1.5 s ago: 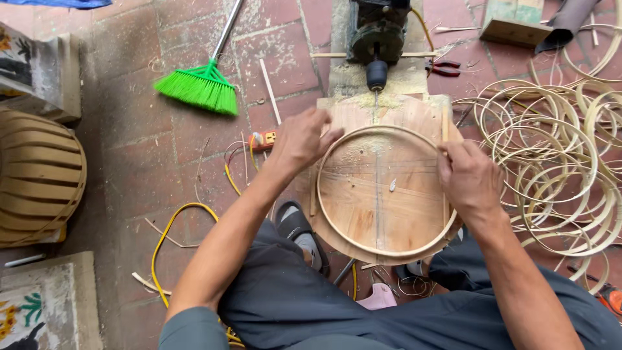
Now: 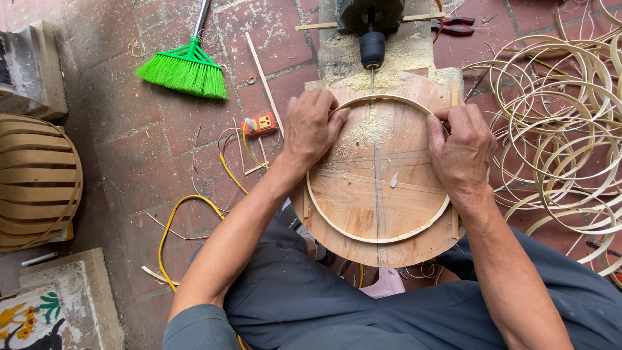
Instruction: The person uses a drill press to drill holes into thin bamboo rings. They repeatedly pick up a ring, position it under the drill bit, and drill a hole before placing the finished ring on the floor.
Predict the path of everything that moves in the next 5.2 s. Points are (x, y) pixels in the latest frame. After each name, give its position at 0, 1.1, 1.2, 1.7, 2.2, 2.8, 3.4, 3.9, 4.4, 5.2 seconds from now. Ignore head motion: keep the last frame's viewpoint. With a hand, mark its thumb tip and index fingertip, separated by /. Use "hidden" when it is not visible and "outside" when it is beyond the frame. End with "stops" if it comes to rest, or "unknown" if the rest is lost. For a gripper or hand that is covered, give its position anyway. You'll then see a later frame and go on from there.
thin bamboo ring: (379, 168) (384, 171) (385, 171) (382, 162) (378, 200) (382, 181) (382, 170) (383, 166) (382, 169) (382, 176)
left hand: (346, 112)/(331, 110) (347, 107)/(332, 108) (348, 106)/(333, 107) (346, 102)/(333, 104) (353, 127)/(339, 116) (346, 118)/(331, 117) (346, 117)/(333, 112) (349, 107)/(336, 106) (347, 106)/(336, 107) (349, 111)/(337, 110)
right hand: (431, 119)/(440, 120) (430, 112)/(441, 116) (429, 111)/(440, 116) (429, 108)/(438, 112) (439, 149)/(450, 129) (435, 134)/(441, 125) (434, 128)/(437, 114) (435, 119)/(443, 122) (434, 118)/(443, 124) (443, 123)/(447, 118)

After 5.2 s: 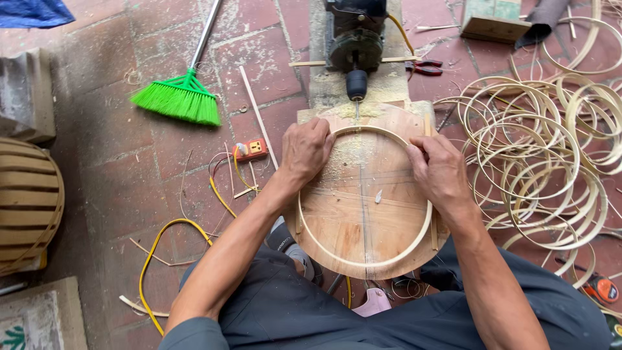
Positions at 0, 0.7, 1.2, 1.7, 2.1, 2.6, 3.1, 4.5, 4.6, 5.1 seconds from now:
thin bamboo ring: (364, 196) (592, 178) hidden hidden hidden hidden hidden hidden hidden hidden
thin bamboo ring: hidden outside (468, 342) outside (376, 193) (369, 190) (370, 186) (363, 184) (367, 192) (370, 189)
left hand: (334, 136)/(323, 135) (313, 175)/(311, 153) (258, 159)/(258, 148) (486, 208)/(516, 129) (339, 134)/(334, 126) (332, 137)/(326, 132) (341, 124)/(332, 124) (337, 110)/(328, 109) (335, 118)/(327, 119) (343, 128)/(330, 125)
right hand: (415, 146)/(418, 142) (611, 276)/(608, 270) (509, 331)/(516, 330) outside (402, 128)/(404, 122) (395, 129)/(403, 128) (403, 133)/(415, 137) (396, 124)/(408, 124) (408, 142)/(423, 128) (401, 127)/(402, 115)

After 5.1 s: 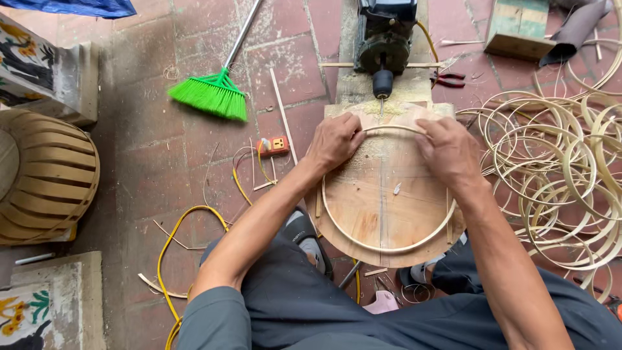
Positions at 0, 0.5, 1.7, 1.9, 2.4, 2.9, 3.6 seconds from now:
thin bamboo ring: (388, 189) (381, 184) (382, 188) (381, 189) (385, 185) (376, 199) (374, 189)
left hand: (366, 133)/(354, 129) (351, 136)/(342, 137) (350, 137)/(341, 140) (349, 136)/(342, 141) (338, 151)/(331, 148) (346, 150)/(340, 145) (353, 138)/(340, 135)
right hand: (420, 136)/(422, 125) (427, 147)/(431, 140) (426, 148)/(437, 153) (426, 148)/(436, 153) (431, 174)/(444, 162) (420, 179)/(437, 161) (419, 155)/(425, 156)

